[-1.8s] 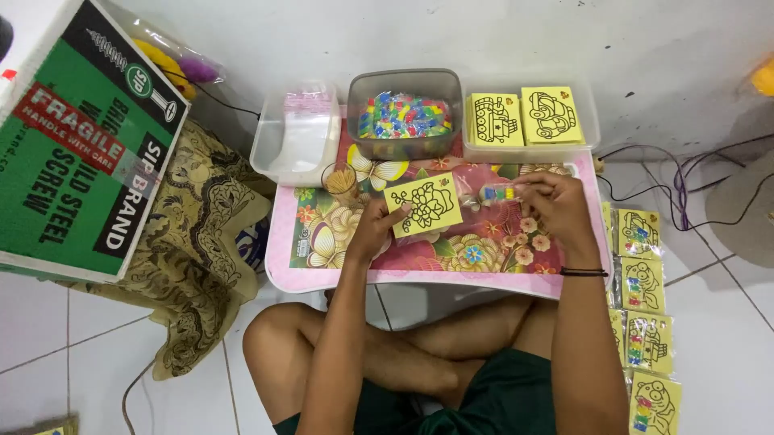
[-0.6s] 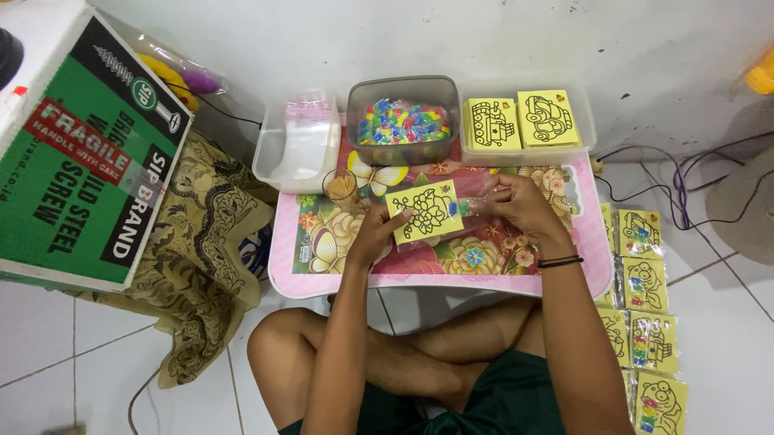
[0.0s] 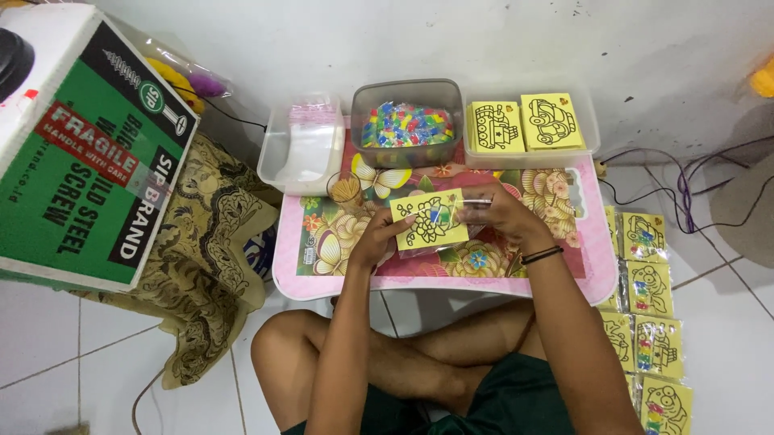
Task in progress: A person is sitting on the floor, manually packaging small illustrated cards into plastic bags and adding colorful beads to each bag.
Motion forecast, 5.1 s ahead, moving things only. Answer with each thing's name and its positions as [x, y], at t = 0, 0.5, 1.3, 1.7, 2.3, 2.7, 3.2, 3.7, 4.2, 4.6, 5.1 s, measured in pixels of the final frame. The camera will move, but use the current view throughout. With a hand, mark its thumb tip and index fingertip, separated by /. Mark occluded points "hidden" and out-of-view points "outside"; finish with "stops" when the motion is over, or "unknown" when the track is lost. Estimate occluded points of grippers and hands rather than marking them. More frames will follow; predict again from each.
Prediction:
yellow card with flower drawing: [429, 219] [423, 226] [428, 229] [429, 228] [425, 212] [425, 206] [413, 228] [426, 211] [419, 211] [422, 213] [424, 215]
clear plastic bag: [443, 219] [436, 226] [442, 229] [442, 228] [439, 209] [439, 203] [417, 230] [437, 206] [430, 208] [437, 210] [439, 213]
strip of colorful beads: [441, 216] [430, 220] [433, 221] [421, 218] [409, 205] stops
thin wooden stick: hidden hidden hidden hidden hidden hidden hidden hidden [384, 163] [525, 183] [475, 196]
left hand: [411, 217]/[416, 229] [418, 219]/[419, 216] [417, 219]/[418, 234] [417, 217]/[419, 231] [409, 203]/[417, 215] [402, 199]/[412, 206] [394, 208]/[408, 205] [398, 218]/[411, 201] [404, 203]/[415, 213] [405, 200]/[405, 216] [401, 202]/[407, 212]
right hand: [451, 217]/[450, 203] [444, 225]/[448, 218] [438, 220]/[440, 209] [438, 217]/[440, 210] [493, 178]/[479, 175] [483, 197]/[482, 206] [369, 196]/[361, 187] [357, 203]/[353, 202] [405, 156]/[398, 149] [542, 180]/[545, 176] [480, 201]/[479, 192]

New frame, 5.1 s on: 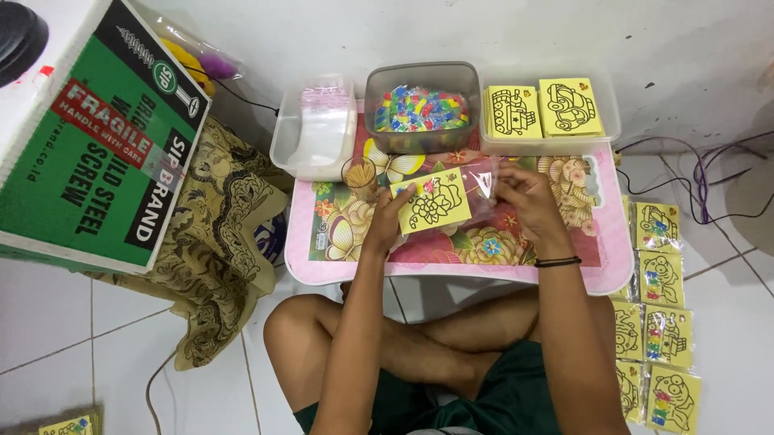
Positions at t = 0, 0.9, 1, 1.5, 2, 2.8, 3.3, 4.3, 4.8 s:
yellow card with flower drawing: [432, 201] [431, 198] [433, 198] [430, 198] [431, 191] [447, 213] [444, 222] stops
clear plastic bag: [446, 198] [445, 195] [447, 195] [444, 194] [445, 186] [450, 201] [448, 212] [440, 214] [441, 219]
strip of colorful beads: [416, 191] [416, 189] [418, 189] [414, 188] [414, 185] [431, 221] [427, 228] stops
left hand: [409, 186]/[415, 197] [433, 202]/[428, 198] [433, 203]/[427, 196] [428, 200]/[426, 194] [430, 197]/[428, 193] [428, 197]/[417, 163] [429, 203]/[432, 174] [422, 190]/[422, 180] [425, 194]/[424, 183]
right hand: [489, 186]/[488, 177] [456, 198]/[461, 178] [468, 189]/[469, 182] [494, 171]/[457, 186] [461, 192]/[469, 186] [460, 194]/[465, 167] [464, 196]/[466, 176] [463, 198]/[468, 173] [463, 199]/[467, 188]

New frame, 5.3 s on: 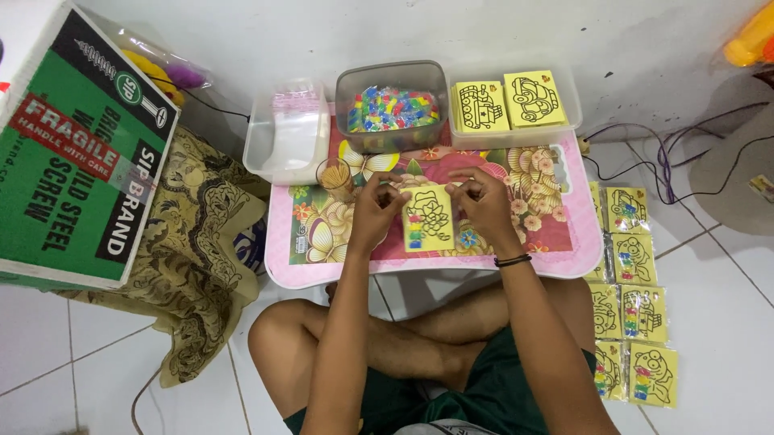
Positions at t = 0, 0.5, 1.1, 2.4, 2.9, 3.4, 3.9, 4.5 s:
yellow card with flower drawing: [427, 217] [441, 196] [687, 215] [638, 257] [633, 253] [630, 249] [626, 244] [626, 244]
clear plastic bag: [427, 217] [441, 196] [687, 215] [638, 257] [633, 253] [630, 249] [626, 244] [626, 244]
strip of colorful beads: [414, 228] [432, 210] [675, 227] [632, 266] [629, 261] hidden hidden hidden
left hand: [410, 194]/[402, 182] [402, 187]/[400, 181] [402, 186]/[405, 182] [398, 184]/[401, 183] [395, 183]/[399, 181] [404, 187]/[406, 184] [404, 191]/[407, 184] [403, 198]/[401, 175]
right hand: [448, 187]/[449, 176] [451, 188]/[460, 175] [718, 220]/[721, 207] [652, 265]/[655, 253] [632, 262]/[638, 252] [639, 146]/[651, 122] [328, 123]/[321, 111] [313, 151]/[317, 141]

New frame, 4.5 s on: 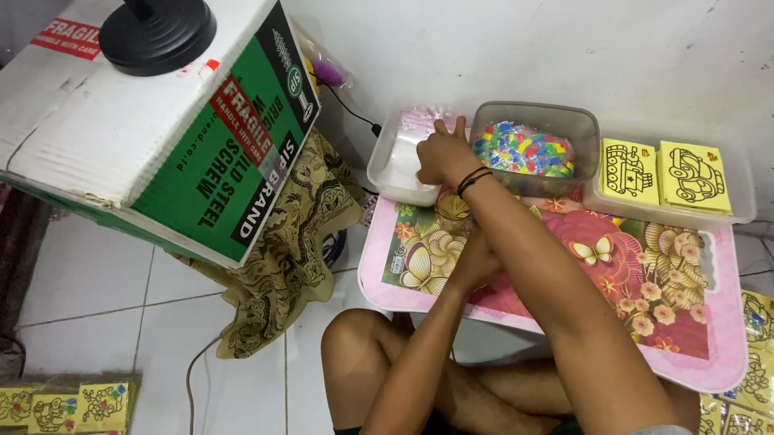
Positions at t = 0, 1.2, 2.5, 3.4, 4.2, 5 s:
clear plastic bag: [414, 151] [543, 222] [534, 256] [538, 253] [539, 247] [554, 233]
left hand: [518, 252]/[520, 226] [460, 218]/[521, 232] [536, 253]/[533, 253] [530, 248]/[527, 258] [520, 243]/[519, 254] [546, 240]/[548, 243]
right hand: [426, 173]/[431, 164] [574, 224]/[576, 195] [552, 246]/[553, 244] [572, 253]/[557, 248] [578, 236]/[568, 253] [618, 214]/[595, 249]

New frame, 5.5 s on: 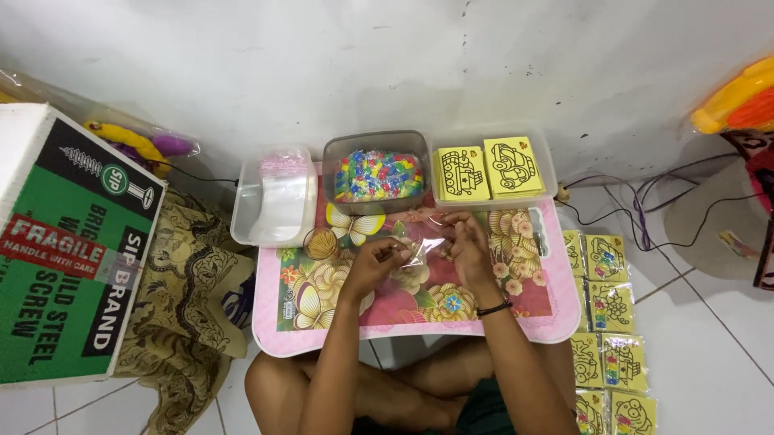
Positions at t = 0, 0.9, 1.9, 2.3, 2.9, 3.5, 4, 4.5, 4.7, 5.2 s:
clear plastic bag: [417, 245] [418, 251] [410, 270] [404, 281] [414, 278] [417, 260] [420, 261] [422, 262] [426, 262] [430, 259]
yellow card with car drawing: [513, 166] [510, 164] [463, 230] [448, 252] [433, 270] [433, 258] [426, 259] [409, 262] stops
left hand: [408, 255]/[409, 257] [410, 261]/[410, 261] [407, 266]/[408, 268] [413, 270]/[414, 274] [410, 277]/[402, 285] [352, 233]/[394, 238] [402, 262]/[402, 247] [398, 257]/[401, 248] [400, 258]/[402, 252] [400, 256]/[402, 254]
right hand: [460, 221]/[449, 218] [501, 189]/[528, 162] [472, 220]/[475, 201] [450, 242]/[447, 215] [449, 256]/[442, 242] [444, 254]/[446, 240] [449, 259]/[452, 253] [438, 259]/[439, 254] [434, 261]/[432, 254] [441, 253]/[444, 253]

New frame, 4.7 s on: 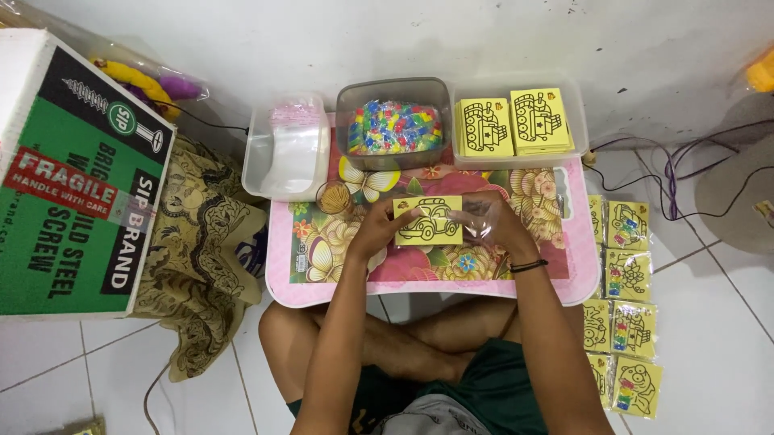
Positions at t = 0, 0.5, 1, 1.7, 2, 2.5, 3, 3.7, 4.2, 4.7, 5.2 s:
strip of colorful beads: hidden hidden hidden hidden [371, 134] [411, 121] [514, 195] [441, 213] [435, 214] [428, 213] [422, 210]
right hand: [451, 220]/[450, 214] [459, 213]/[462, 213] [460, 196]/[462, 199] [388, 144]/[386, 142] [376, 154]/[375, 138] [425, 127]/[422, 113] [514, 196]/[519, 181] [450, 207]/[473, 185] [444, 224]/[438, 204] [442, 218]/[442, 207] [434, 206]/[439, 197]

